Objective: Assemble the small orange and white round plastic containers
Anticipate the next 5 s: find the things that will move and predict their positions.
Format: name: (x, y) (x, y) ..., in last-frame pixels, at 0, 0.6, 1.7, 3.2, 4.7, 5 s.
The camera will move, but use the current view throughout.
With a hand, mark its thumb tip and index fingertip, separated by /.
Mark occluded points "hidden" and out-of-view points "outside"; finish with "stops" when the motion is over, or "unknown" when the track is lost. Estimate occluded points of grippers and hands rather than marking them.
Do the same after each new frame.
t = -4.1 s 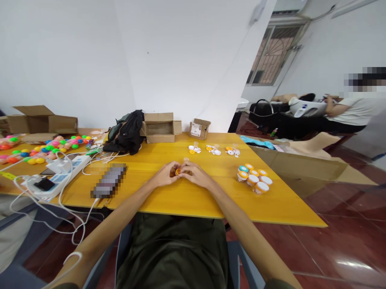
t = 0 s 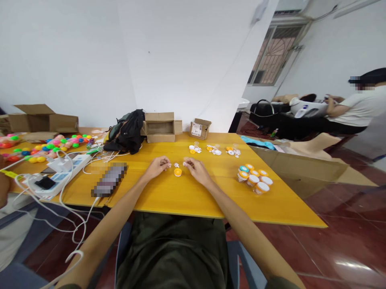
small white rounded plastic piece: (169, 165) (170, 163) (170, 163) (176, 162) stops
left hand: (172, 166)/(167, 166) (173, 165)/(169, 164) (174, 163)/(169, 163) (178, 165)/(178, 162) stops
right hand: (183, 165)/(182, 166) (185, 167)/(181, 167) (181, 169)/(175, 168) stops

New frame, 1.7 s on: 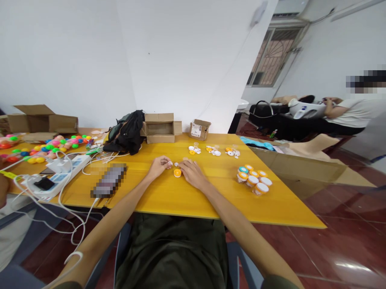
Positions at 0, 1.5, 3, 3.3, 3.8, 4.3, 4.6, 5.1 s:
small white rounded plastic piece: (169, 164) (175, 163) (175, 163) (176, 162) (178, 163) (180, 162) stops
left hand: (174, 164)/(169, 164) (178, 166)/(177, 163) (179, 165)/(177, 163) (179, 165)/(177, 164) (180, 166)/(179, 164) (183, 164)/(181, 162) stops
right hand: (180, 169)/(175, 169) (180, 167)/(177, 166) (178, 166)/(175, 166) (178, 165)/(176, 166) (179, 164)/(178, 167) stops

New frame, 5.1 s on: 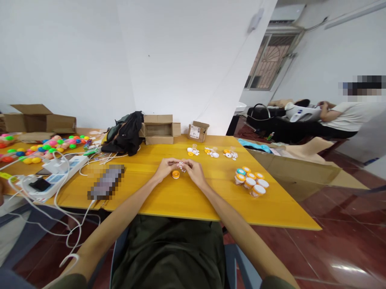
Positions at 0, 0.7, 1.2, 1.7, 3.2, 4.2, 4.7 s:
left hand: (183, 166)/(181, 164) (183, 165)/(181, 164) (182, 165)/(181, 164) (183, 166)/(181, 164) (182, 166)/(181, 164) (183, 165)/(178, 164) (179, 160)/(174, 161)
right hand: (179, 164)/(179, 167) (179, 163)/(179, 165) (179, 164)/(179, 165) (179, 164)/(179, 165) (179, 164)/(180, 166) (180, 162)/(179, 164) (183, 172)/(180, 170)

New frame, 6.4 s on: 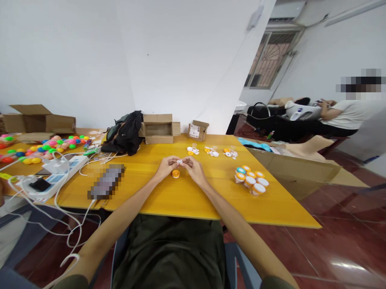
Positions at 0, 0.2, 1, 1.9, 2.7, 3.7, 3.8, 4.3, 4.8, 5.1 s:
left hand: (182, 164)/(180, 162) (182, 164)/(181, 163) (179, 168)/(181, 163) (181, 166)/(182, 164) (184, 166)/(183, 165) (182, 164)/(181, 163) (182, 167)/(181, 162) (178, 178)/(177, 174) stops
right hand: (180, 163)/(182, 164) (179, 164)/(182, 164) (182, 164)/(178, 164) (181, 163)/(178, 164) (179, 163)/(182, 165) (181, 162)/(181, 164) (181, 162)/(181, 163) (178, 166)/(176, 168) (176, 170)/(171, 171) (176, 170)/(172, 172)

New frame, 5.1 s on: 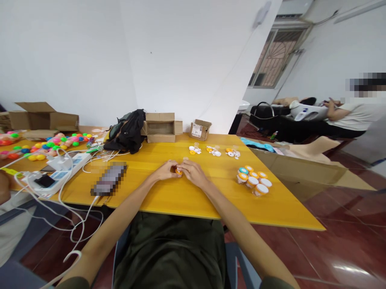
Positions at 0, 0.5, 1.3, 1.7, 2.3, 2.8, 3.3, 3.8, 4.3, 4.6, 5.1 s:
orange and white round base: (179, 173) (179, 172) (179, 163) (181, 164) (179, 162) (182, 164) (175, 160) (176, 162) (177, 165) stops
small white rounded plastic piece: (180, 168) (179, 169) (176, 160) (178, 161) (176, 160) (178, 161) (177, 156) (180, 161) (181, 164) stops
left hand: (182, 176)/(178, 174) (182, 176)/(179, 173) (183, 168)/(182, 162) (183, 169)/(183, 162) (184, 167)/(181, 160) (185, 170)/(184, 162) (181, 163)/(178, 158) (181, 167)/(179, 162) (183, 170)/(182, 166) stops
right hand: (178, 169)/(173, 171) (178, 167)/(178, 170) (182, 164)/(179, 165) (184, 163)/(180, 169) (182, 162)/(179, 167) (181, 159)/(179, 172) (188, 160)/(183, 155) (186, 160)/(186, 158) (180, 166)/(180, 164) (179, 166)/(180, 165) (179, 167)/(180, 168)

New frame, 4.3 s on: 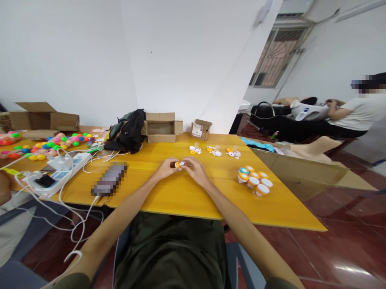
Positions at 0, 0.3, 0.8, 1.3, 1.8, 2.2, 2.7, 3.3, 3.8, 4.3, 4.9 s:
right hand: (180, 166)/(180, 164) (180, 165)/(180, 164) (180, 167)/(181, 168) (180, 167)/(179, 165) (180, 166)/(182, 168) (180, 167)/(182, 168) (179, 168)/(182, 168) (179, 167)/(182, 167) (180, 166)/(182, 167) (182, 164)/(186, 173) (180, 167)/(181, 167)

